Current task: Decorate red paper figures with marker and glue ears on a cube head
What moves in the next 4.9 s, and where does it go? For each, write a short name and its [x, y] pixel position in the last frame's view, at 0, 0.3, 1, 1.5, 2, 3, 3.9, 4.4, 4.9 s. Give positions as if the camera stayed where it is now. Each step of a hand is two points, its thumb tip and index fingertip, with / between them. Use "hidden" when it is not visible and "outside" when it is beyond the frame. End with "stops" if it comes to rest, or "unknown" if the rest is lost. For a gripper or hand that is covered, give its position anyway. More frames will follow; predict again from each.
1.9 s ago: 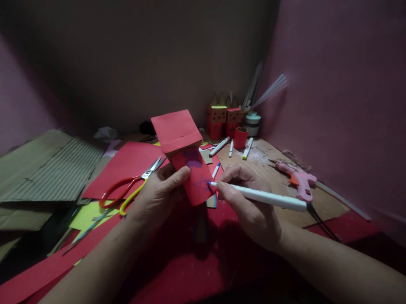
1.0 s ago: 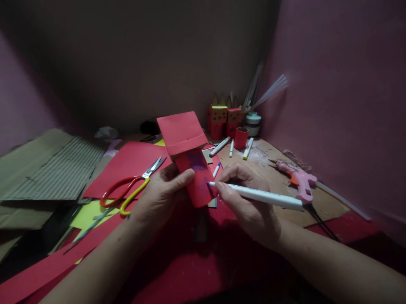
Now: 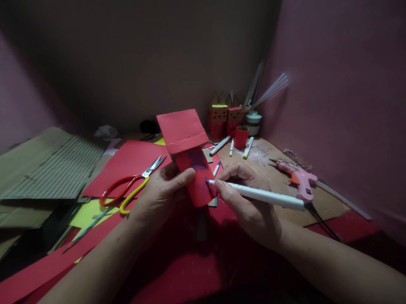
white marker with purple tip: [255, 193] [255, 194] [259, 195] [255, 195] [252, 197] [248, 201] [252, 200] stops
right hand: [214, 183]/[219, 189] [213, 184]/[218, 190] [217, 183]/[222, 189] [214, 185]/[219, 190] [212, 185]/[216, 191] [205, 191]/[211, 194] [210, 190]/[217, 195] stops

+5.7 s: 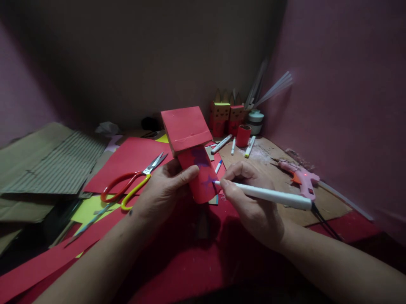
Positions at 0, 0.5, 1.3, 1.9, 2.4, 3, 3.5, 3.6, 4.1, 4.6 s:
right hand: [222, 181]/[225, 187] [215, 186]/[221, 191] [222, 183]/[225, 189] [218, 184]/[223, 189] [221, 183]/[225, 189] [216, 185]/[221, 190] [220, 183]/[223, 189] [220, 185]/[223, 190] [223, 180]/[226, 187] [219, 184]/[223, 190]

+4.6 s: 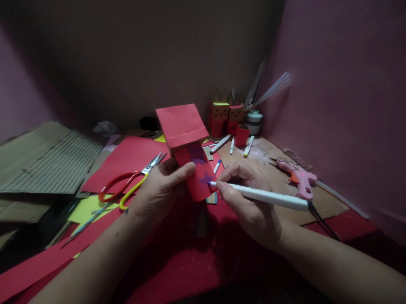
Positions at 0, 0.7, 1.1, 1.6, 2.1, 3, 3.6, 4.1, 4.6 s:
right hand: [217, 184]/[220, 190] [216, 185]/[220, 191] [213, 189]/[219, 195] [213, 186]/[220, 192] [212, 190]/[219, 195] [213, 192]/[218, 199] [217, 187]/[221, 194] [212, 189]/[217, 194] [216, 183]/[222, 188]

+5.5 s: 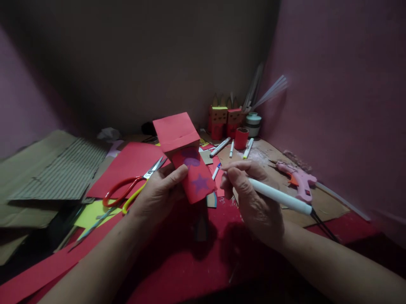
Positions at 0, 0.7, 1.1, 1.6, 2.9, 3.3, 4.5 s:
red paper figure with cube head: [185, 156] [186, 160] [184, 156] [184, 157] [214, 151] [201, 148] [263, 149]
white marker with purple tip: [268, 191] [250, 181] [233, 194] [237, 199] [254, 153] [241, 151] [308, 170]
left hand: [194, 165]/[194, 165] [191, 171]/[192, 164] [188, 164]/[184, 170] [187, 162]/[192, 173] [182, 167]/[181, 159] [198, 175]/[182, 161] [205, 166]/[196, 161]
right hand: [227, 171]/[223, 176] [222, 176]/[223, 163] [208, 194]/[212, 168] [219, 186]/[215, 173] [225, 148]/[247, 131] [211, 147]/[235, 129] [268, 162]/[301, 145]

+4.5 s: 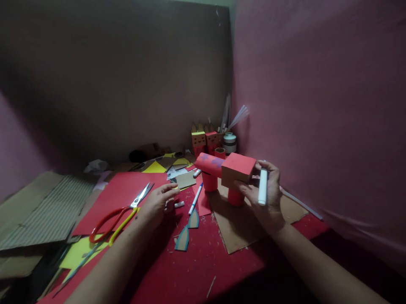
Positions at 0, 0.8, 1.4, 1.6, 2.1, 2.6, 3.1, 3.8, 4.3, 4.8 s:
white marker with purple tip: [263, 186] [307, 221] [228, 214] [227, 215] [233, 215] [229, 216] [229, 215] [220, 218] [199, 222] [186, 221]
small white marker cap: [180, 204] [195, 222] [194, 220] [194, 221] [184, 222] [174, 224] [174, 224] [174, 224] [169, 214] [165, 205]
longer white marker cap: hidden [188, 202] [188, 202] [188, 202] [188, 202] [177, 202] [197, 219] [196, 224] [185, 227] [185, 220]
left hand: [186, 190]/[179, 185] [197, 209]/[195, 188] [201, 230]/[198, 229] [200, 228]/[197, 230] [178, 206]/[176, 209] [181, 200]/[176, 206] [203, 220]/[197, 226] [189, 207]/[187, 212] [178, 218]/[177, 219] [169, 206]/[165, 208]
right hand: [234, 183]/[257, 166] [282, 197]/[269, 183] [214, 213]/[221, 216] [214, 213]/[220, 216] [219, 213]/[223, 219] [218, 214]/[221, 217] [222, 211]/[223, 217] [214, 215]/[214, 222] [199, 229]/[196, 245] [194, 201]/[190, 206]

